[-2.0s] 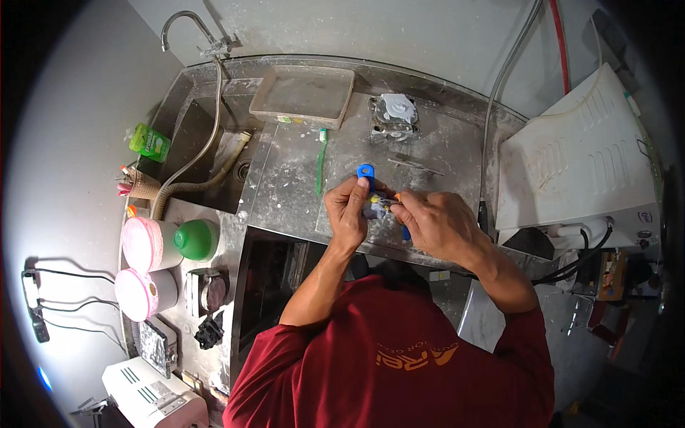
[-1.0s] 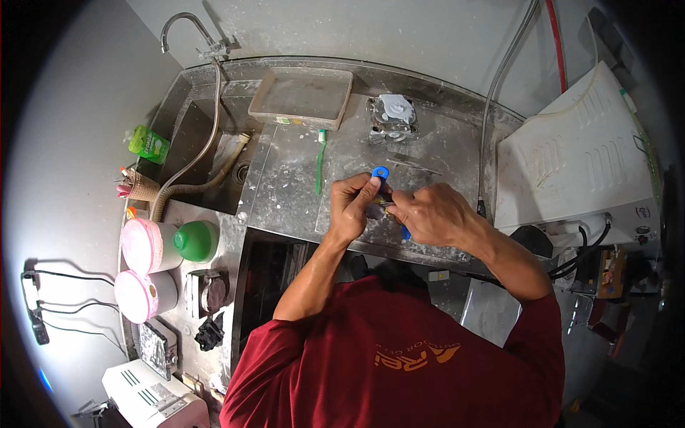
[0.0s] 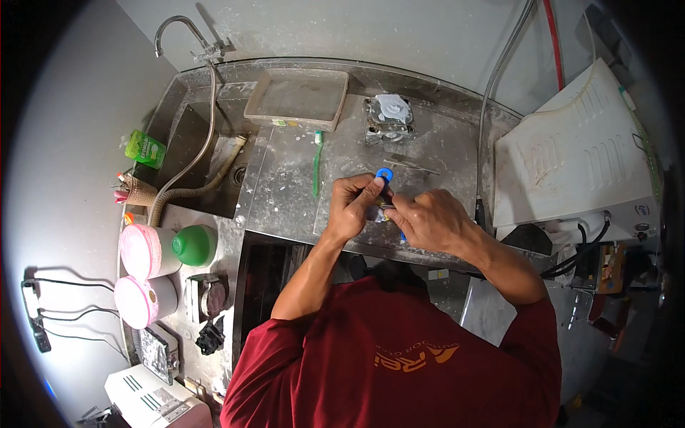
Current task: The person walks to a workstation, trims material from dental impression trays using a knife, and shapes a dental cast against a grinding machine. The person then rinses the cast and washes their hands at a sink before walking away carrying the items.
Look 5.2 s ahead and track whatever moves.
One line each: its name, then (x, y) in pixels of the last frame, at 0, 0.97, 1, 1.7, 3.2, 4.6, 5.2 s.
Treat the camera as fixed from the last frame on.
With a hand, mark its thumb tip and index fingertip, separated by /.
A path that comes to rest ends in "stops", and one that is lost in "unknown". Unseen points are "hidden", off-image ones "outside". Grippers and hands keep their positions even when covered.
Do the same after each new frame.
yellow dental impression tray with blue handle: (380, 194) (381, 192) (381, 193) (380, 195) (350, 169) (366, 180) (372, 186)
larger pale blue dental cast: (376, 214) (375, 211) (375, 211) (375, 212) (356, 180) (381, 195) (389, 205)
dark-handled metal knife: (390, 207) (389, 204) (389, 205) (388, 205) (369, 168) (413, 213) (418, 232)
left hand: (379, 179)/(388, 195) (381, 177)/(387, 194) (381, 177)/(387, 194) (379, 178)/(387, 194) (322, 158)/(355, 153) (330, 163)/(370, 157) (334, 166)/(376, 164)
right hand: (390, 215)/(403, 208) (388, 213)/(403, 209) (388, 214)/(403, 209) (389, 214)/(397, 201) (360, 196)/(355, 168) (386, 202)/(388, 190) (400, 209)/(397, 210)

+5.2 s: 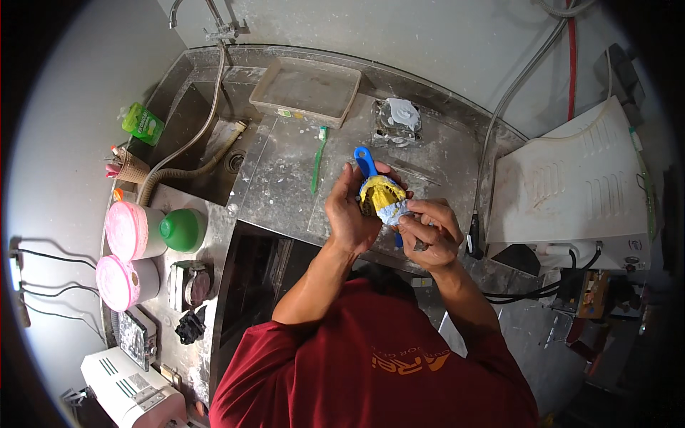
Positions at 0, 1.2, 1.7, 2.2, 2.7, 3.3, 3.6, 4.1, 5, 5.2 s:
yellow dental impression tray with blue handle: (378, 190) (375, 189) (375, 189) (382, 189) (394, 195) (397, 197) (394, 197) (385, 195) (372, 189) (375, 188)
larger pale blue dental cast: (393, 212) (388, 211) (387, 205) (393, 209) (429, 222) (437, 207) (443, 199) (440, 203) (455, 221) (455, 223)
dark-handled metal knife: (420, 242) (413, 243) (412, 237) (414, 242) (444, 259) (456, 236) (459, 211) (455, 225) (458, 238) (456, 240)
left hand: (341, 165)/(384, 169) (338, 164)/(382, 167) (339, 166)/(381, 165) (348, 164)/(387, 167) (372, 169)/(398, 175) (374, 169)/(406, 175) (370, 171)/(401, 173) (382, 182)/(387, 176) (373, 195)/(361, 176) (381, 192)/(374, 173)
right hand: (403, 216)/(402, 218) (393, 222)/(391, 218) (397, 213)/(391, 209) (400, 218)/(398, 216) (432, 232)/(431, 231) (436, 218)/(448, 206) (439, 204)/(452, 192) (448, 201)/(438, 202) (457, 226)/(444, 206) (458, 229)/(441, 207)

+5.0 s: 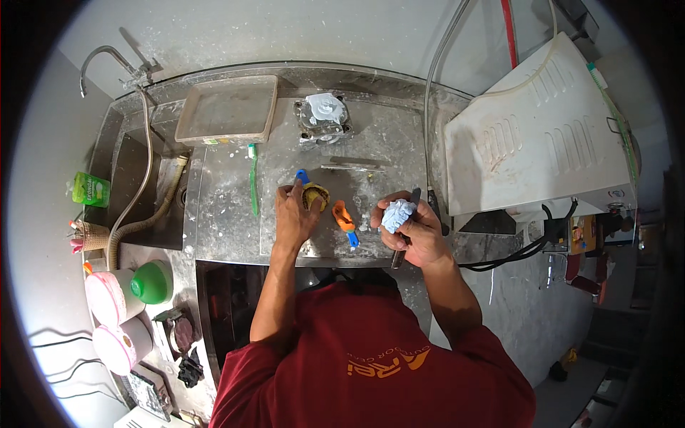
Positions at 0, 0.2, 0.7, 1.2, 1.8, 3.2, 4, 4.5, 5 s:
larger pale blue dental cast: (397, 215) (398, 217) (391, 224) (379, 225) (365, 223) (369, 226) (369, 228) (366, 228) (340, 222)
dark-handled metal knife: (405, 232) (401, 238) (393, 254) (380, 261) (384, 243) (389, 249) (387, 253) (382, 248) (402, 228)
left hand: (316, 200)/(300, 184) (321, 197)/(308, 179) (360, 233)/(355, 209) (386, 249)/(382, 206) (371, 236)/(361, 201) (377, 243)/(364, 206) (380, 247)/(368, 208) (373, 242)/(363, 208) (337, 229)/(344, 207)
right hand: (400, 220)/(382, 202) (401, 223)/(379, 203) (399, 230)/(374, 213) (385, 222)/(364, 218) (383, 232)/(401, 236) (376, 242)/(401, 239) (380, 246)/(403, 238) (367, 245)/(395, 235) (408, 219)/(416, 216)

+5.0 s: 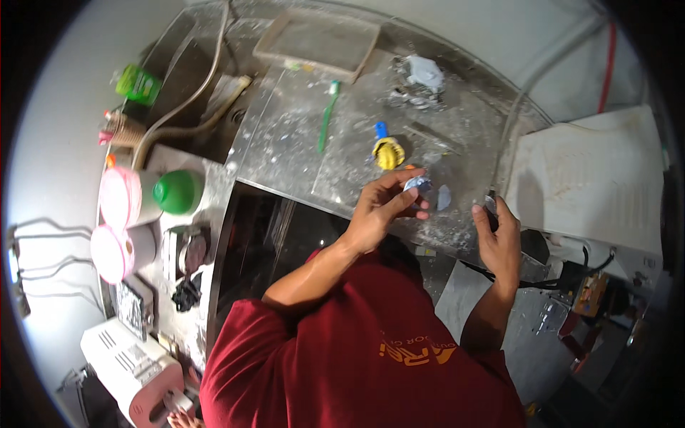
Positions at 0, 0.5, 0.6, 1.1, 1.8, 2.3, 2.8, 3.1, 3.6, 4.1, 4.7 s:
larger pale blue dental cast: (416, 185) (360, 187) (349, 186) (341, 186) (343, 185) (339, 188) (347, 188) (350, 188) (340, 189) (363, 185) (396, 170)
smaller pale blue dental cast: (444, 197) (444, 197) (444, 197) (444, 197) (447, 194) (435, 194) (431, 181) (430, 181) (411, 176) (419, 193) (415, 178)
dark-handled metal knife: (490, 210) (482, 193) (482, 187) (471, 187) (466, 199) stops
left hand: (413, 191)/(424, 172) (345, 182)/(367, 173) (335, 181)/(359, 173) (326, 178)/(350, 173) (326, 180)/(349, 172) (327, 181)/(348, 176) (332, 191)/(357, 173) (335, 195)/(358, 170) (332, 208)/(342, 167) (368, 205)/(359, 157) (382, 186)/(376, 141)
right hand: (478, 207)/(482, 207) (481, 198)/(478, 182) (479, 193)/(478, 178) (466, 187)/(471, 176) (445, 199)/(450, 190) (437, 192)/(434, 184) (426, 186)/(423, 174) (425, 188)/(422, 176) (408, 186)/(403, 175) (397, 207)/(399, 195) (398, 175)/(400, 175)

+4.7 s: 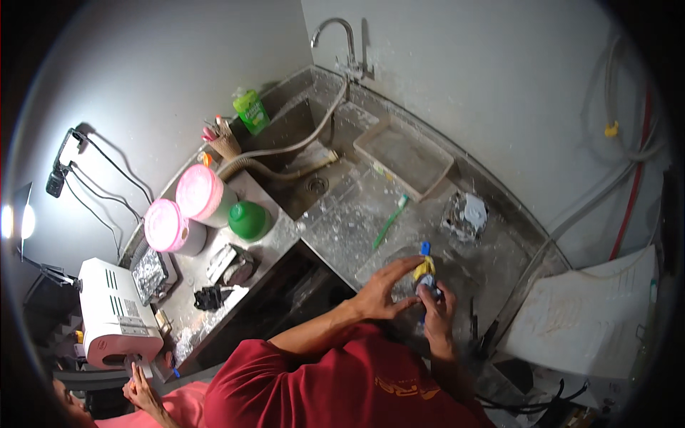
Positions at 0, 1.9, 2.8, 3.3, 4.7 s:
larger pale blue dental cast: (425, 282) (403, 247) (356, 220) (330, 239) (173, 276)
smaller pale blue dental cast: (436, 293) (416, 257) (379, 239) (365, 246) (229, 271)
left hand: (409, 291)/(419, 257) (364, 126)/(360, 121) (334, 205)/(354, 203) (318, 232)/(334, 227) (161, 266)/(166, 247)
right hand: (425, 287)/(426, 287) (400, 257)/(403, 241) (353, 231)/(362, 220) (346, 250)/(347, 230) (217, 273)/(223, 245)

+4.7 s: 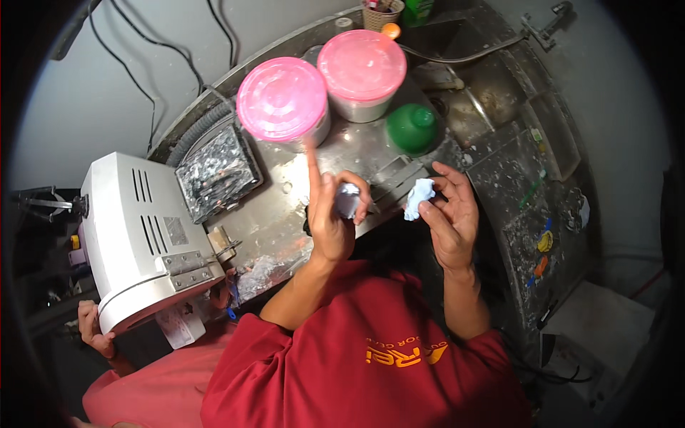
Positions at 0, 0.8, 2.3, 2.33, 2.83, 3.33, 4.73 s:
larger pale blue dental cast: (347, 200) (230, 208) hidden hidden hidden (125, 309) (125, 309)
smaller pale blue dental cast: (418, 199) (396, 203) (211, 323) (208, 326) (182, 320) (170, 309) (168, 313)
left hand: (317, 176)/(306, 138) (203, 201)/(189, 186) (142, 261)/(149, 254) (143, 260)/(150, 253) (150, 240)/(158, 235) (154, 309)/(160, 313) (172, 317)/(169, 315)
right hand: (423, 204)/(437, 165) (397, 209)/(409, 169) (220, 332)/(213, 324) (216, 334)/(209, 327) (191, 329)/(182, 322) (181, 317)/(173, 318) (175, 317)/(164, 313)

